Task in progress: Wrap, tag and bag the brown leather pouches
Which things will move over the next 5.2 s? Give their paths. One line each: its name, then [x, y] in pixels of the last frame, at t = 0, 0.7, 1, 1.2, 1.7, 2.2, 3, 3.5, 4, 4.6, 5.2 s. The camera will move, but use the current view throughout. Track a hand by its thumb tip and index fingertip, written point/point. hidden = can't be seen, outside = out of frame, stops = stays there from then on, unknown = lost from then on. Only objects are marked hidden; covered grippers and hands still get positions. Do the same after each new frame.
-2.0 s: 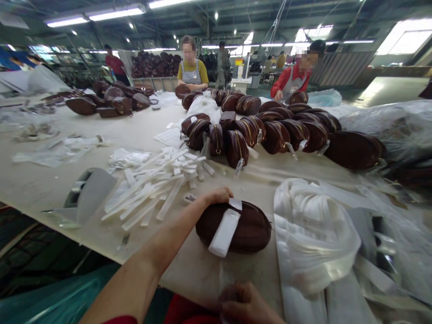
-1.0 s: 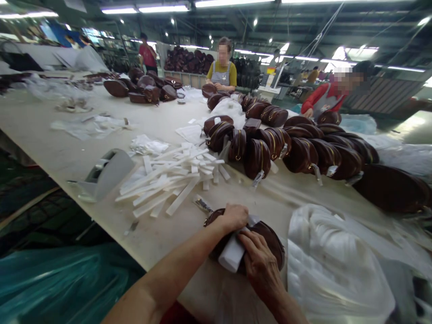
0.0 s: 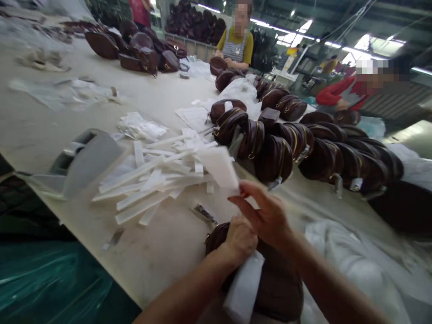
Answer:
brown leather pouch: [255, 274] [241, 280] [238, 277] [238, 279] [241, 279] [242, 273] [246, 255] [244, 252] stops
narrow white foam strip: [219, 168] [268, 230] [264, 224] [264, 223] [259, 224] [256, 225] [264, 237] stops
left hand: [257, 230]/[257, 226] [250, 212]/[248, 218] [250, 218]/[254, 219] [252, 219]/[253, 222] [251, 220]/[251, 226] [253, 222]/[253, 227] [258, 248]/[255, 252] [255, 250]/[259, 253] [257, 274]/[253, 277] [250, 296]/[254, 293] outside/[261, 294]
right hand: [234, 199]/[230, 188] [286, 237]/[276, 234] [271, 234]/[265, 239] [263, 230]/[263, 236] [263, 233]/[259, 237] [263, 234]/[259, 215] [269, 318]/[251, 295] outside/[258, 313] outside/[256, 306] [269, 320]/[261, 300] outside/[254, 305]

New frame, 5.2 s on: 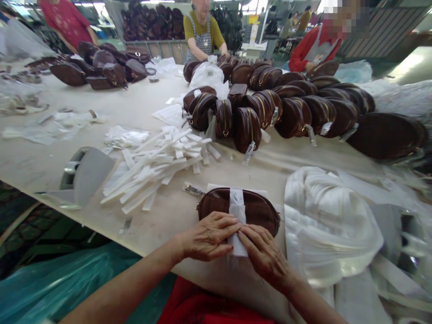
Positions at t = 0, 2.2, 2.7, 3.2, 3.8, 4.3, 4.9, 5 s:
brown leather pouch: [239, 214] [247, 190] [247, 190] [244, 196] [236, 207] stops
wide white foam wrap: [238, 227] hidden hidden hidden [235, 216] stops
long white foam strip: hidden hidden hidden [321, 304] [237, 239] [244, 232] [241, 233] [239, 232]

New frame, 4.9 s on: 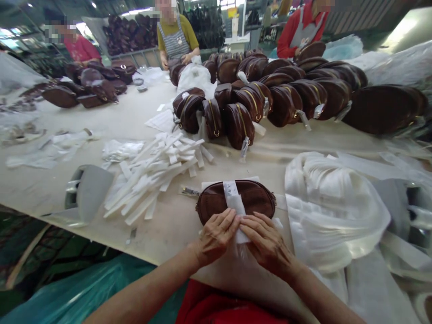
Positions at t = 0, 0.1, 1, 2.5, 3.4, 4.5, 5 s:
wide white foam wrap: [237, 214] [237, 216] [237, 217] [235, 210] [233, 210] [232, 205] [234, 210]
left hand: [231, 230]/[240, 219] [231, 232]/[240, 220] [242, 234]/[241, 224] [234, 228]/[237, 226] [230, 229]/[235, 229] [238, 231]/[243, 222] [238, 230]/[243, 219]
right hand: [251, 236]/[237, 226] [249, 235]/[236, 229] [256, 269]/[239, 255] [240, 214]/[238, 222] [233, 207]/[230, 214] [235, 205]/[231, 210] [242, 204]/[242, 194]

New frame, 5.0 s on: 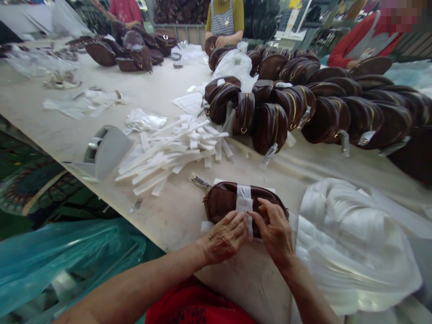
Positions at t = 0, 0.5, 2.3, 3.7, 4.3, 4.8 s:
right hand: [256, 211]/[258, 201] outside [294, 264]/[299, 284] [251, 194]/[247, 194] [261, 235]/[245, 229] outside

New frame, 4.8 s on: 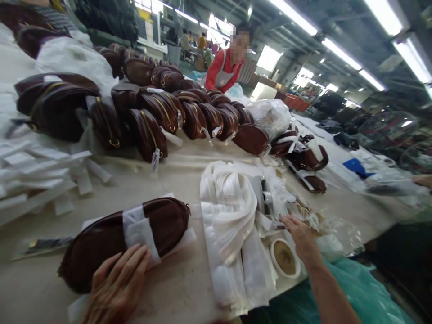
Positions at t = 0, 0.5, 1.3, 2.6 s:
brown leather pouch: [127, 243] [131, 241] [139, 238] [145, 233]
wide white foam wrap: [141, 241] [143, 240] [132, 246] [130, 236]

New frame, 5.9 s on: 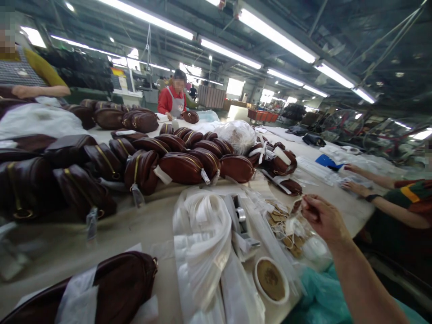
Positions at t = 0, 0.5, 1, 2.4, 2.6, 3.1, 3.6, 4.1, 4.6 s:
brown hang tag with string: [296, 207] [172, 289] [159, 274] [117, 255] [110, 255] [126, 268] [159, 261] [114, 292] hidden
right hand: [303, 198]/[303, 201] [185, 254]/[187, 255] [160, 260]/[165, 260] [145, 273]/[152, 251] [138, 271]/[149, 248] [132, 262]/[142, 241] [162, 259]/[172, 249] [144, 286]/[145, 278] outside

